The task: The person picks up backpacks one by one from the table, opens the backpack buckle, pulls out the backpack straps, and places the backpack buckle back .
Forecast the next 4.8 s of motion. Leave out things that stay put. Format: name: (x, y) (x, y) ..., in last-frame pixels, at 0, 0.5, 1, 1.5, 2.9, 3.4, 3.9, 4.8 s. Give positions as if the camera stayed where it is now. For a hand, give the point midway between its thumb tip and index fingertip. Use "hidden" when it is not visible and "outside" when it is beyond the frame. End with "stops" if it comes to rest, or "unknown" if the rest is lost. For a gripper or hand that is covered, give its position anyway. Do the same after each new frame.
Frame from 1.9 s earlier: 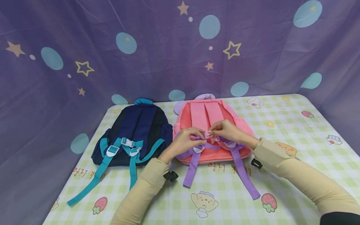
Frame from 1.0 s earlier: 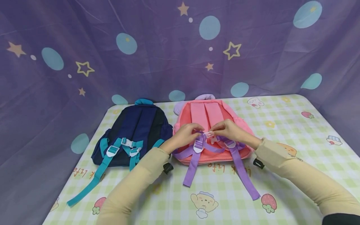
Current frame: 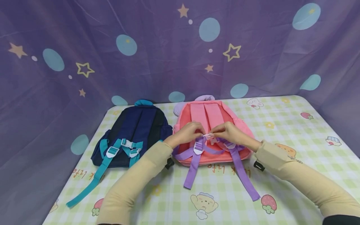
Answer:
left hand: (200, 135) (199, 133) (200, 135) (205, 142) (200, 136) stops
right hand: (207, 135) (207, 136) (209, 141) (211, 141) (215, 144) (216, 145) (217, 146) (218, 149)

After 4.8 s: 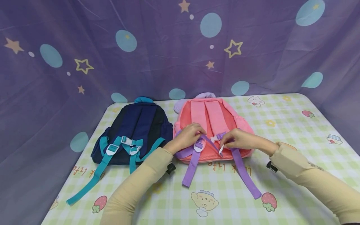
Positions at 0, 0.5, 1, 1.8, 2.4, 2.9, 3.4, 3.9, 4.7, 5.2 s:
pink backpack with purple straps: (211, 128) (211, 127) (211, 128) (211, 128) (211, 128) (211, 128) (211, 128) (213, 128) (232, 127) (243, 127)
left hand: (200, 133) (202, 135) (202, 135) (193, 141) (188, 148) (188, 153) (187, 154) (189, 154) (208, 152) (220, 151)
right hand: (218, 147) (219, 147) (219, 145) (228, 137) (232, 142) (233, 146) (234, 149) (235, 149) (257, 149) (269, 148)

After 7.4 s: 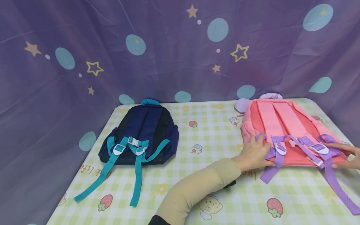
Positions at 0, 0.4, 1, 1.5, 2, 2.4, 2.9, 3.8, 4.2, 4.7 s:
left hand: (268, 157) (267, 156) (258, 149) (230, 142) (199, 136) (172, 135) (144, 137) (117, 145) (114, 147) (114, 150)

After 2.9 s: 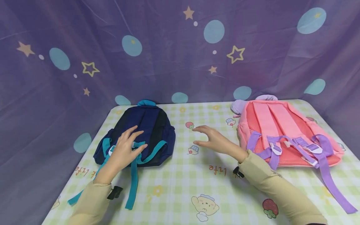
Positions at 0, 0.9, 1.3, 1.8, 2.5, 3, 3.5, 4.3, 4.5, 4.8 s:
navy backpack with teal straps: (138, 135) (138, 135) (139, 134) (138, 135) (139, 135) (146, 134) (153, 133) (165, 133) (169, 132) (175, 132)
left hand: (141, 139) (113, 147) (110, 149) (110, 152) (112, 153) (119, 152) (126, 151) (138, 152) (141, 153) (146, 154)
right hand: (189, 136) (167, 141) (162, 144) (160, 145) (163, 146) (170, 144) (178, 143) (191, 143) (195, 144) (201, 144)

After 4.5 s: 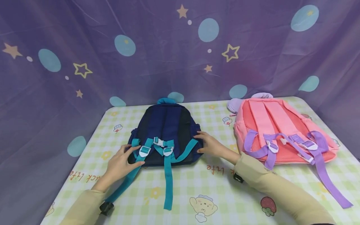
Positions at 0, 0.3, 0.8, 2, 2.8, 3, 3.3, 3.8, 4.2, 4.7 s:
navy backpack with teal straps: (165, 133) (171, 132) (179, 132) (184, 131) (191, 130) stops
left hand: (137, 155) (143, 155) (151, 157) (156, 158) (163, 156) (163, 156) (160, 153) (166, 144) (176, 138) (183, 137)
right hand: (192, 144) (197, 144) (207, 143) (213, 142) (220, 142) (220, 141) (218, 139) (208, 135) (198, 136) (191, 138)

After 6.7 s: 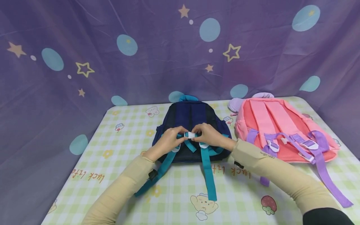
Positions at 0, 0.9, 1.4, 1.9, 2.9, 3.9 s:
left hand: (184, 136) (188, 135) (186, 136) (180, 134) (173, 129) (176, 129)
right hand: (187, 137) (190, 137) (192, 138) (195, 139) (195, 141) (189, 134)

